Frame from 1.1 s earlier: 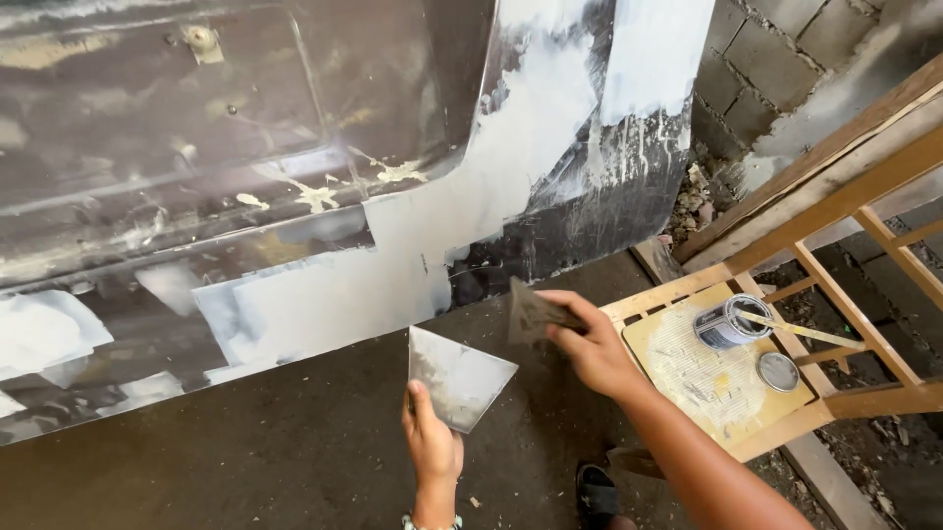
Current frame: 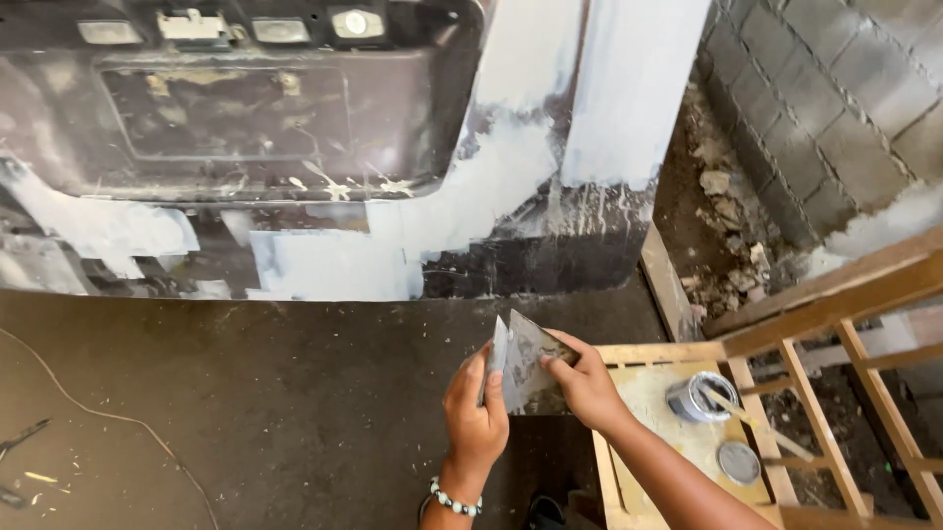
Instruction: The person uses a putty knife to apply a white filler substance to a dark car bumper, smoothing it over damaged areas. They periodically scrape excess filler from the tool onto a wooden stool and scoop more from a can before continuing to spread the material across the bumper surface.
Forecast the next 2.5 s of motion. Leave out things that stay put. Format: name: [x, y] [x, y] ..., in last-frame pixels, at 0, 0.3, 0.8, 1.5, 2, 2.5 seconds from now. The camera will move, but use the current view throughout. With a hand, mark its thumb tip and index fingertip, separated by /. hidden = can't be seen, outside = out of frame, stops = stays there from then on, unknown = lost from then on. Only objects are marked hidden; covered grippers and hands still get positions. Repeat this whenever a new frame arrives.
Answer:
metal putty scraper with grey smears: [498, 358] [489, 360] [464, 353] [470, 347] [482, 338] [477, 304]
metal putty knife with dark grip: [533, 355] [528, 242] [525, 130] [527, 233] [559, 168] [553, 192]
left hand: [495, 369]/[489, 342] [481, 369]/[476, 346] [441, 357]/[446, 341] [448, 351]/[457, 337] [471, 343]/[449, 314] [471, 314]/[441, 285]
right hand: [544, 358]/[534, 338] [547, 257]/[526, 226] [540, 149]/[522, 121] [515, 252]/[503, 223] [564, 185]/[546, 154] [535, 215]/[531, 179]

